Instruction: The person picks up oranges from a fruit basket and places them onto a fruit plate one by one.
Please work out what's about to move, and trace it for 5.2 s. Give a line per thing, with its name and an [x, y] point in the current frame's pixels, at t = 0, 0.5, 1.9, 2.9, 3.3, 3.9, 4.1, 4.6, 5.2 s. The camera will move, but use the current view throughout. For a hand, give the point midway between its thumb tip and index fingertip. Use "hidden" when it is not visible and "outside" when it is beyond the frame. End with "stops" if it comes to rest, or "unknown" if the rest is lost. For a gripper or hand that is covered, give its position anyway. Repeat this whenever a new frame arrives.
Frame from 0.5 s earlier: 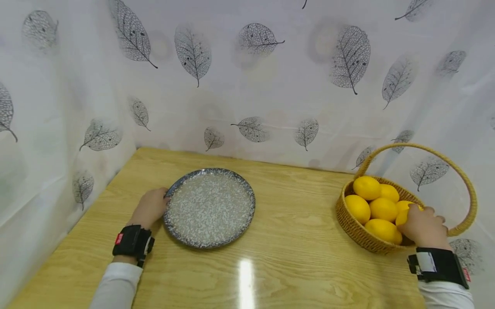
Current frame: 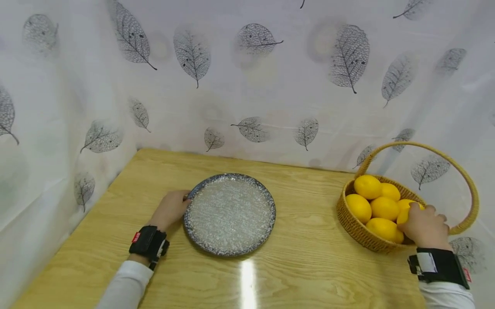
speckled round plate: [230, 215] [259, 226] [262, 230] stops
orange: hidden hidden [294, 185] [264, 193] [266, 194] stops
left hand: [190, 197] [220, 205] [224, 208] stops

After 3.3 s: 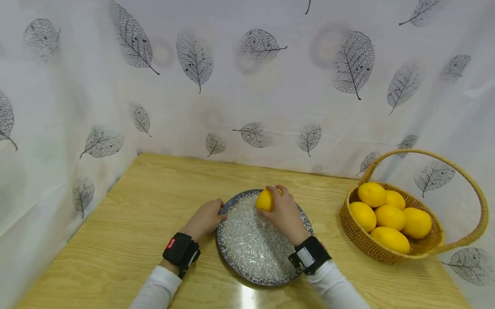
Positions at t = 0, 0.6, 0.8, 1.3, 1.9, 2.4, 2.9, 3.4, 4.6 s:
orange: [390, 240] [390, 240] [390, 240] [390, 240] [390, 240] [389, 239] [389, 239] [389, 238] [359, 213]
right hand: [262, 199] [263, 200] [263, 200] [279, 194] [356, 204] [383, 230] [385, 230] [384, 231] [354, 210]

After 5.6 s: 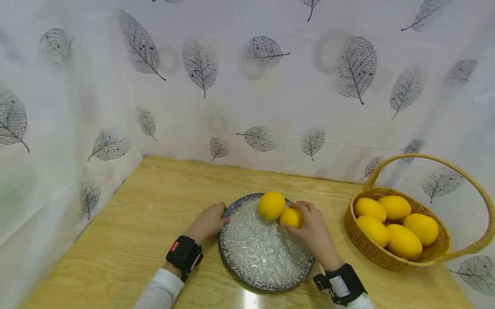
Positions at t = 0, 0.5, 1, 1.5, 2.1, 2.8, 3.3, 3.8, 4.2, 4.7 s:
orange: [292, 219] [290, 216] [283, 209] stops
right hand: [288, 216] [287, 216] [289, 215] [289, 215] [300, 214] [351, 207] [367, 215] [365, 219] [365, 221] [369, 219]

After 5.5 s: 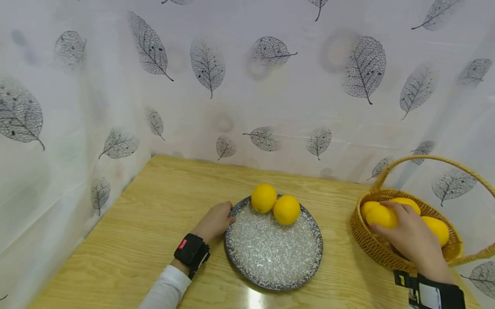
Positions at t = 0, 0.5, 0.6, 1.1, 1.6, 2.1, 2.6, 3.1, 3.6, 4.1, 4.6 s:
orange: [382, 219] [369, 212] [366, 212] [345, 214] [318, 220] [311, 222] [307, 225] [307, 228] [307, 229] stops
right hand: [375, 214] [361, 209] [358, 210] [338, 213] [311, 220] [305, 223] [300, 225] [300, 226] [300, 224] [303, 217] [309, 214]

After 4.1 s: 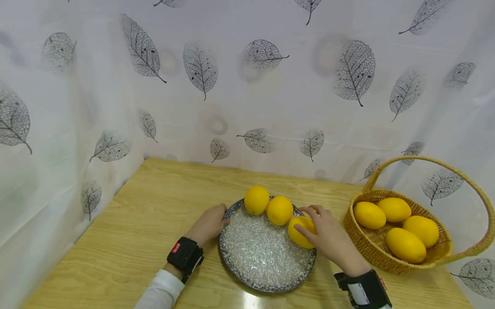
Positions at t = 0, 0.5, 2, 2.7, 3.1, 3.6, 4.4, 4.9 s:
orange: [405, 245] [405, 245] [403, 241] [400, 240] [399, 239] [397, 226] [393, 214] [374, 209]
right hand: [297, 218] [303, 215] [395, 234] [391, 237] [389, 234] [390, 221] [388, 211] [366, 205]

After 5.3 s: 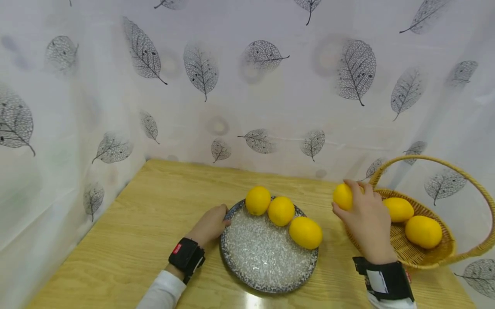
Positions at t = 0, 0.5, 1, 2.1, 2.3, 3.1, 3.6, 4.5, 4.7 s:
orange: [348, 197] [297, 191] [264, 200] [240, 219] stops
right hand: [340, 193] [288, 189] [256, 200] [230, 219] [230, 220] [233, 219] [234, 219] [243, 213] [250, 209]

